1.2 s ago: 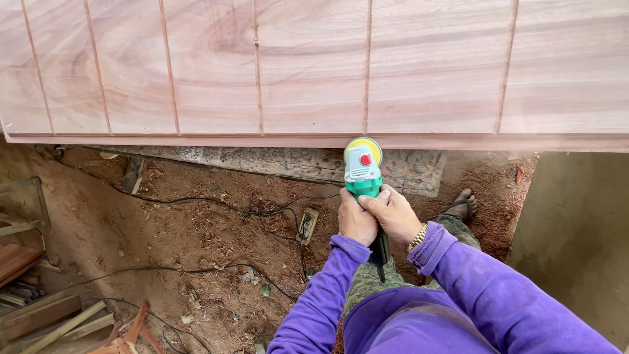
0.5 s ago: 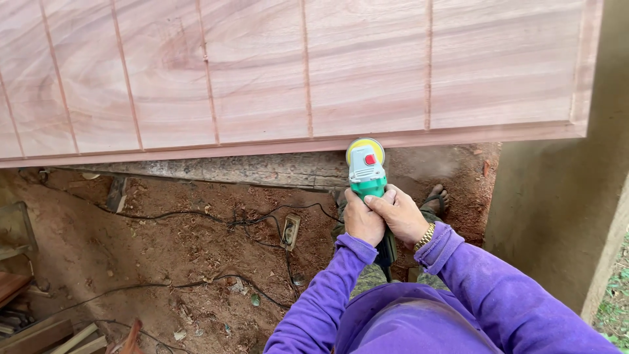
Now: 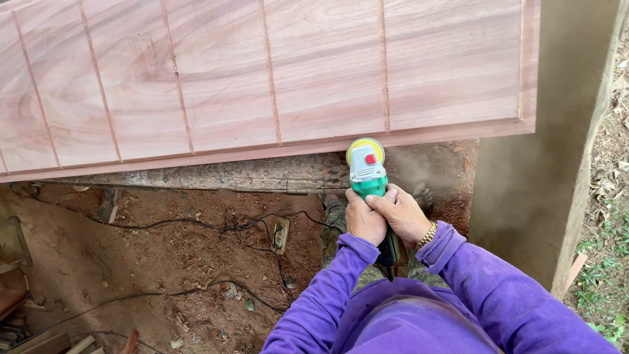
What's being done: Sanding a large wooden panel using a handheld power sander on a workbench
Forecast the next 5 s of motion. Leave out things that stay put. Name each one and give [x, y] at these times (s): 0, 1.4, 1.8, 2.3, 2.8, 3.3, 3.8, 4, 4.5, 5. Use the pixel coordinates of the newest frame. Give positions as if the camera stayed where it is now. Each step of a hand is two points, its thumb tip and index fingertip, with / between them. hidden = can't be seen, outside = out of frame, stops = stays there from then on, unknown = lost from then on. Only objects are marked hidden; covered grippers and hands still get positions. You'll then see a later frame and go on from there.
green and silver power sander with yellow disc: [368, 184] [474, 169] [522, 165] [436, 191] [350, 196] [379, 193] [423, 188] [433, 184] [466, 173] [511, 169]
left hand: [385, 190]/[365, 194] [499, 178]/[463, 177] [537, 181]/[508, 173] [448, 211]/[428, 199] [369, 205]/[348, 206] [400, 201]/[375, 202] [444, 198]/[415, 198] [455, 195]/[423, 194] [487, 185]/[452, 184] [533, 184]/[497, 180]
right hand: [382, 180]/[385, 176] [486, 171]/[485, 168] [515, 175]/[513, 172] [439, 202]/[440, 190] [367, 190]/[373, 181] [396, 189]/[400, 181] [437, 189]/[438, 182] [447, 186]/[448, 179] [474, 175]/[474, 170] [511, 177]/[508, 172]

